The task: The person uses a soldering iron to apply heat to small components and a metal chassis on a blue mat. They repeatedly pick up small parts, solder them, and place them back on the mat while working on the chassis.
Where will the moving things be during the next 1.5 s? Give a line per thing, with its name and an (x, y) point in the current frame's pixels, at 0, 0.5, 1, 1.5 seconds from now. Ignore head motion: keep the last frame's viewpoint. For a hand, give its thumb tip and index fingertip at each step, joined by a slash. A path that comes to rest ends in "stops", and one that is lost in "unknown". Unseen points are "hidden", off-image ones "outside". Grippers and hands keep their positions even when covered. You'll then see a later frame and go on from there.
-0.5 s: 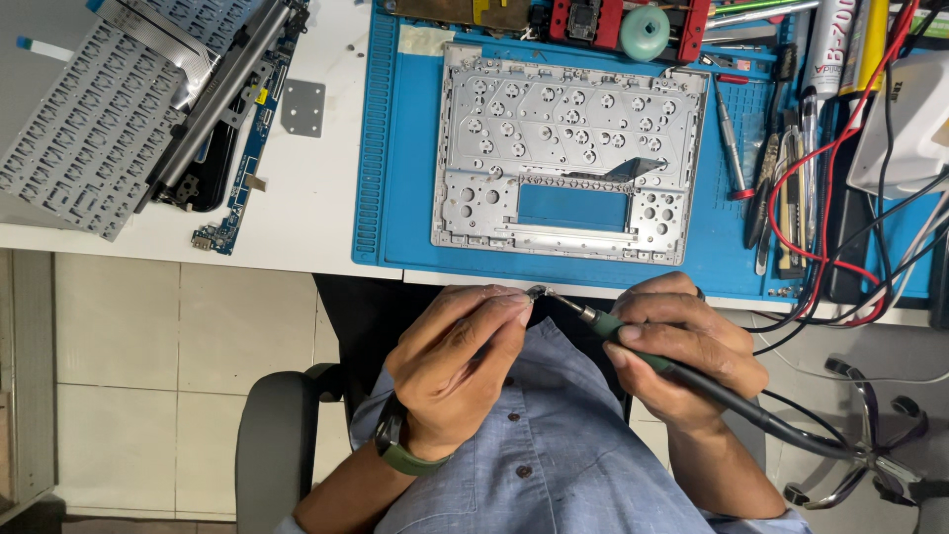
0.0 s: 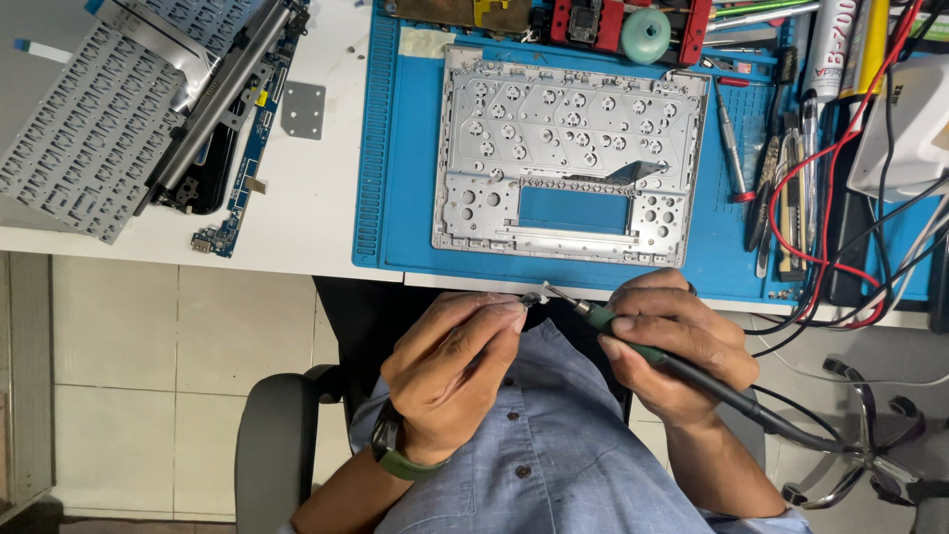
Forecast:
soldering iron with green grip: (663, 359) (661, 359) (911, 214) (752, 221)
small metal hinge part: (529, 300) (534, 292) (364, 187) (363, 175)
left hand: (519, 309)/(513, 311) (525, 302)/(523, 301) (363, 188)/(355, 157) (452, 229)/(408, 161)
right hand: (605, 339)/(621, 331) (602, 342)/(620, 329) (894, 260)/(892, 243) (746, 236)/(765, 198)

